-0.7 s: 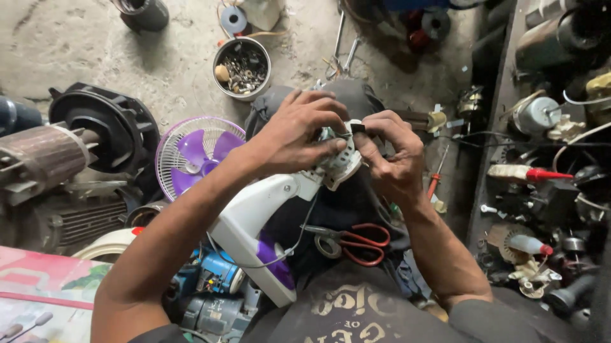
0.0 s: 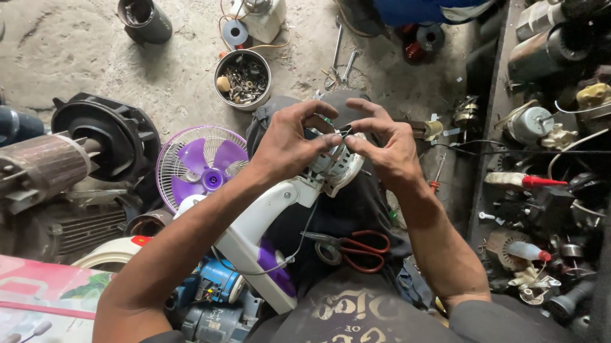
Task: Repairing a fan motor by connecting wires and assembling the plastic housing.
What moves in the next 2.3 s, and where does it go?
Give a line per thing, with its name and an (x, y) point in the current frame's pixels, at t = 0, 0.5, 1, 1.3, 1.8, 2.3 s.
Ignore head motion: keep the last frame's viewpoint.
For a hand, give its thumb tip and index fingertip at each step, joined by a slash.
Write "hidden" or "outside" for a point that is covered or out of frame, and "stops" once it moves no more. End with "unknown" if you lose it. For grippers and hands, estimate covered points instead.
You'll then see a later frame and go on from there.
strip of black electrical tape: (346, 131) (342, 135) (343, 144) (336, 135) (345, 126) (339, 135)
left hand: (341, 144)/(342, 118) (337, 141)/(345, 130) (332, 137)/(338, 135) (331, 135)/(334, 138) (336, 132)/(332, 135) (340, 133)/(336, 128)
right hand: (346, 140)/(343, 130) (342, 147)/(340, 137) (352, 145)/(351, 137) (348, 134)/(338, 136) (345, 135)/(359, 129) (345, 133)/(347, 129)

